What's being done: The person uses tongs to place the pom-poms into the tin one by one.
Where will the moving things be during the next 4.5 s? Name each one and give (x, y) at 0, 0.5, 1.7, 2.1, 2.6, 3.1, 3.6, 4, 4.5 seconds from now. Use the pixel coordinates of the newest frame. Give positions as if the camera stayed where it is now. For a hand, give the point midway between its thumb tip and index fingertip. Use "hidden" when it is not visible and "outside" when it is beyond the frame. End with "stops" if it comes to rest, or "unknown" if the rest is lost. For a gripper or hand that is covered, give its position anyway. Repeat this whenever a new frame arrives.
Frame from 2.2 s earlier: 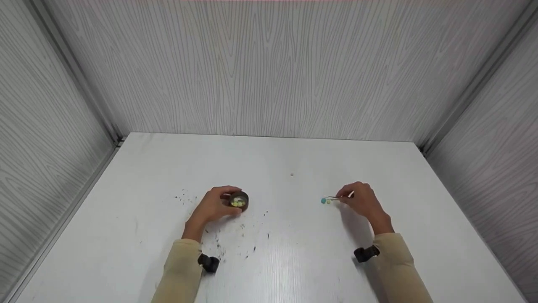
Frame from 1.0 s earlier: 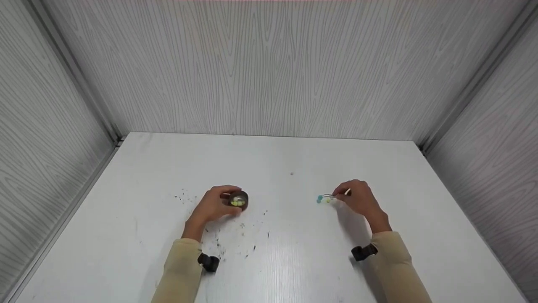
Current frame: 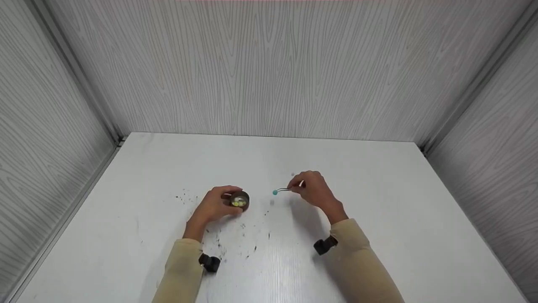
metal tweezers: (288, 189) (267, 190) (264, 191) (284, 188) (306, 189) (324, 191) (336, 194) (341, 197) (343, 200)
blue pom-pom: (275, 193) (255, 194) (241, 199) stops
right hand: (287, 184) (266, 185) (261, 186) (281, 185) (304, 186) (321, 188) (334, 191) (338, 193) (340, 195)

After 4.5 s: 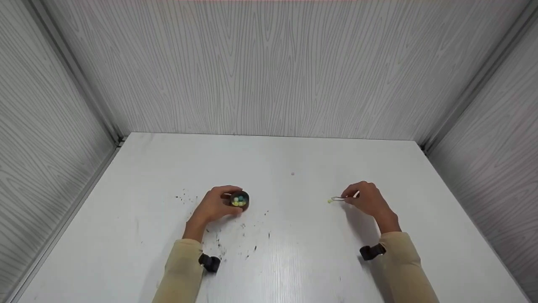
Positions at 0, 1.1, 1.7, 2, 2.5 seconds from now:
metal tweezers: (343, 199) (338, 197) (312, 191) (298, 188) (278, 188)
yellow pom-pom: (330, 201) (325, 201) (301, 194) (286, 191) (267, 193)
right hand: (340, 194) (336, 193) (310, 186) (295, 184) (276, 183)

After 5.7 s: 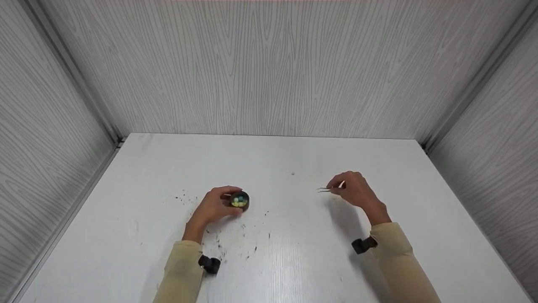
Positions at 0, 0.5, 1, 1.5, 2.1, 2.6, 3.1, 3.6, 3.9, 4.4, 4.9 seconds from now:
metal tweezers: (330, 189) (342, 192) (346, 195) (346, 196) (340, 193) (312, 188) (284, 187) (258, 191) (255, 193) (262, 186) (288, 175)
small white pom-pom: (333, 198) (333, 198) (333, 198) (333, 198) (328, 196) (300, 191) (273, 191) (247, 196) (243, 198) stops
right hand: (326, 185) (339, 188) (344, 190) (345, 191) (338, 189) (310, 183) (283, 182) (256, 185) (253, 186) (261, 181) (286, 171)

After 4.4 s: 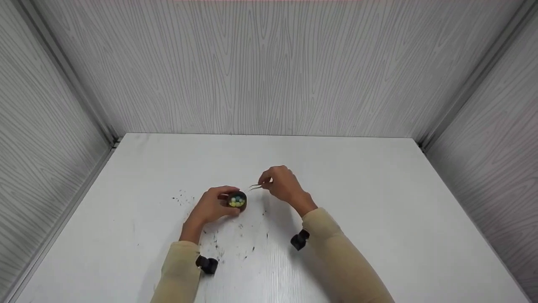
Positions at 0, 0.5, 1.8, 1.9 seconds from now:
metal tweezers: (260, 185) (286, 174) (300, 172) (300, 172)
right hand: (258, 181) (283, 170) (299, 166) (298, 166)

